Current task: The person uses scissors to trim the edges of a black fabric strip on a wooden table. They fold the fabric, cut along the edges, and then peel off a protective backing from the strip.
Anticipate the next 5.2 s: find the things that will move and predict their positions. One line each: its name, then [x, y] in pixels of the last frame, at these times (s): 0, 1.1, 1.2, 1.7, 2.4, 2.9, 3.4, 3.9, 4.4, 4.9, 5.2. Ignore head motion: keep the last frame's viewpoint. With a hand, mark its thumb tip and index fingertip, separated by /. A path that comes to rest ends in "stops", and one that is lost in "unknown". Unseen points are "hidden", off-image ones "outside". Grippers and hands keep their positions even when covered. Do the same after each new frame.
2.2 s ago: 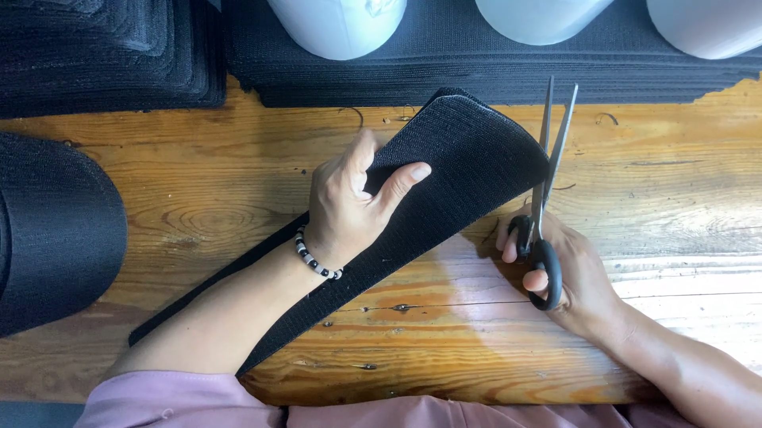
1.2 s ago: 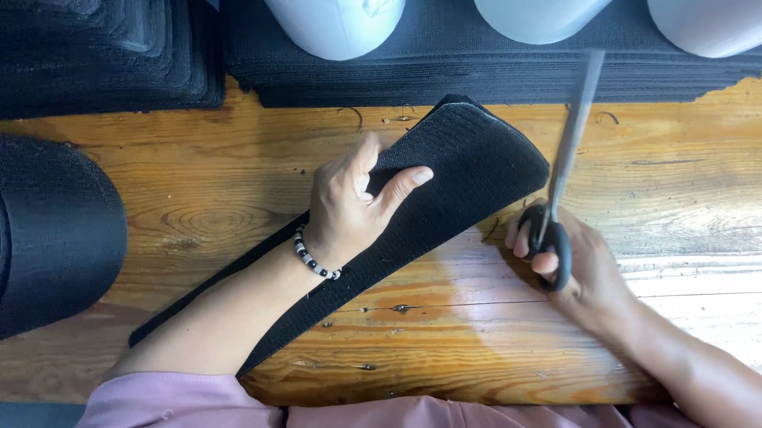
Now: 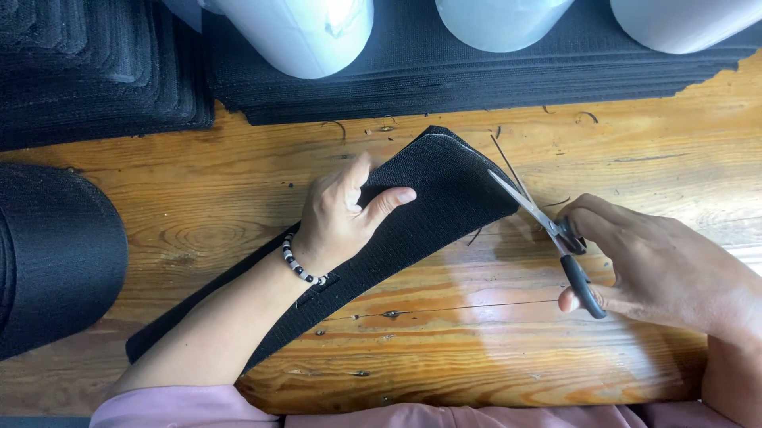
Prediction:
black-handled scissors: [552, 228] [542, 222] [543, 222] [544, 223] [541, 220] [542, 220] [575, 180] [543, 188] [521, 198] stops
black fabric strip: [330, 269] [329, 271] [330, 270] [329, 270] [330, 270] [329, 271] [329, 270] [334, 280] [326, 286] [327, 278] [327, 276]
black strip with white printed backing: [330, 266] [329, 267] [330, 267] [329, 267] [330, 268] [329, 268] [329, 268] [334, 280] [326, 286] [327, 278] [327, 276]
left hand: [409, 196]/[371, 175] [408, 199]/[382, 173] [407, 198]/[383, 170] [406, 197]/[387, 162] [407, 198]/[382, 164] [408, 200]/[374, 179] [412, 199]/[377, 187] [429, 214]/[403, 201] [421, 193]/[422, 185] [446, 195]/[435, 175] [453, 201]/[438, 181]
right hand: [554, 308]/[567, 247] [536, 296]/[563, 248] [536, 296]/[564, 250] [540, 297]/[566, 252] [535, 295]/[562, 257] [548, 266]/[559, 270] [562, 233]/[575, 225] [518, 226]/[541, 224] [505, 227]/[533, 223] [507, 229]/[536, 229] [509, 230]/[533, 229]

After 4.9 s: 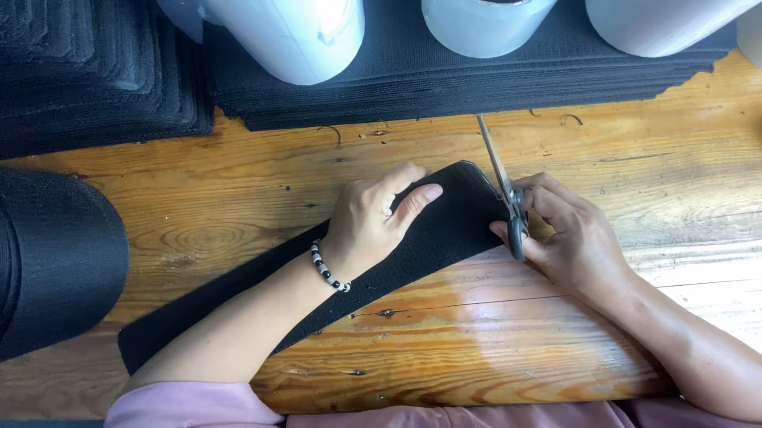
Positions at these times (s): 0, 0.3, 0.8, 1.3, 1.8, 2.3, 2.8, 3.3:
black-handled scissors: [510, 199] [508, 199] [544, 181] [549, 213] [552, 211] [575, 192] [596, 164] [597, 152]
left hand: [435, 195]/[425, 176] [443, 200]/[428, 182] [428, 192]/[413, 176] [423, 185]/[409, 178] stops
right hand: [496, 227]/[523, 227] [497, 229]/[520, 227] [532, 231]/[547, 224] [554, 285]/[561, 239] [558, 278]/[578, 237] [577, 248]/[606, 226] [622, 197]/[643, 169] [624, 171]/[629, 148]

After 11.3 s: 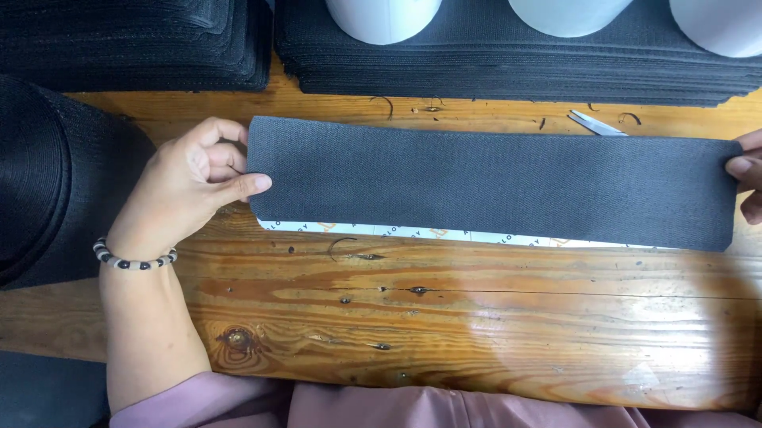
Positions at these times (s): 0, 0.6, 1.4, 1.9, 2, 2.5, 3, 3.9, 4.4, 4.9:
black-handled scissors: [607, 128] [607, 128] [607, 128] [607, 128] [607, 128] [607, 128] [607, 128] [655, 160] [642, 159] [707, 140]
black fabric strip: [491, 184] [473, 186] [486, 186] [474, 288] [465, 309] [443, 317] [414, 280] [405, 273] stops
black strip with white printed backing: [458, 235] [458, 235] [458, 235] [458, 235] [458, 235] [458, 235] [439, 207] [445, 214] stops
left hand: [266, 185]/[254, 151] [248, 190]/[253, 124] [333, 213]/[313, 123] [383, 234]/[399, 168] [443, 223]/[457, 153] [470, 203]/[474, 194] [442, 172]/[406, 193] [434, 171]/[435, 180] stops
right hand: [734, 162]/[731, 150] [701, 160]/[697, 136] [733, 135]/[738, 127] [684, 140]/[678, 136] [641, 155]/[626, 151] [532, 184]/[527, 128] [546, 213]/[567, 168] [688, 196]/[714, 172] [677, 192]/[688, 166] [732, 184]/[745, 145]

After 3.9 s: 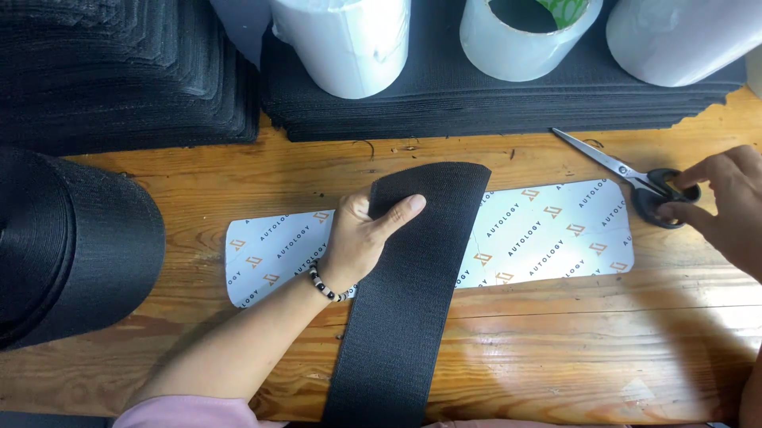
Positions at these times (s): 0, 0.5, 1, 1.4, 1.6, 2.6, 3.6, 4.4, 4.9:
black-handled scissors: [631, 176] [617, 177] [674, 155] [553, 197] [532, 162] [495, 216] [492, 207] stops
left hand: [419, 205]/[420, 212] [419, 204]/[419, 210] [421, 204]/[421, 212] [420, 205]/[416, 213] [422, 208]/[413, 227] [417, 205]/[416, 197] stops
right hand: [665, 208]/[685, 184] [653, 206]/[660, 180] [702, 194]/[708, 158] [562, 257]/[523, 234] [498, 210]/[499, 199] [478, 260]/[497, 241] [480, 250]/[504, 235] [484, 247]/[504, 229] [481, 249]/[510, 231]

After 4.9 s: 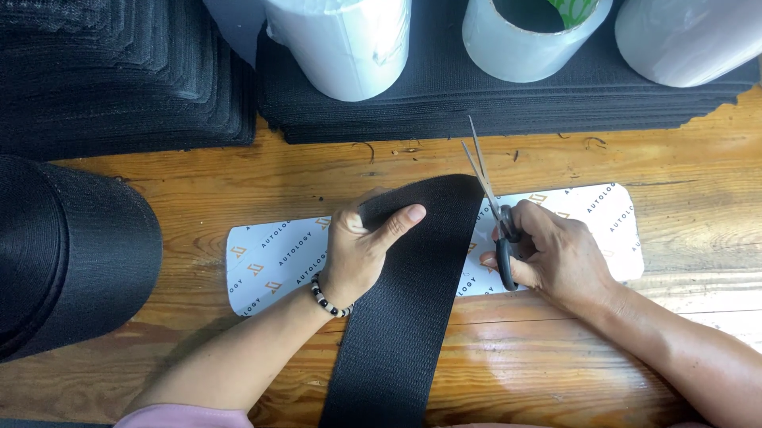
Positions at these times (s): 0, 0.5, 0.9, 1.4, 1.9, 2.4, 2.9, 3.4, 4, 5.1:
black-handled scissors: [497, 212] [499, 210] [509, 205] [496, 211] [496, 210] [496, 208] [511, 200] [513, 204] [544, 210] [672, 170]
black fabric strip: [400, 307] [400, 307] [400, 308] [398, 308] [399, 308] [399, 308] [399, 307] [400, 307] [401, 366] [503, 377]
left hand: [419, 211]/[416, 198] [421, 211]/[418, 205] [419, 212]/[418, 202] [419, 211]/[416, 198] [419, 211]/[416, 199] [418, 211]/[417, 203] [419, 211]/[416, 204] [411, 209]/[411, 193] [425, 208]/[445, 248] outside/[504, 253]
right hand: [481, 255]/[512, 236] [492, 248]/[513, 238] [488, 251]/[511, 233] [485, 254]/[513, 231] [483, 252]/[512, 231] [482, 250]/[508, 229] [490, 242]/[505, 226] [487, 241]/[504, 228] [492, 243]/[490, 207] [574, 193]/[619, 166]

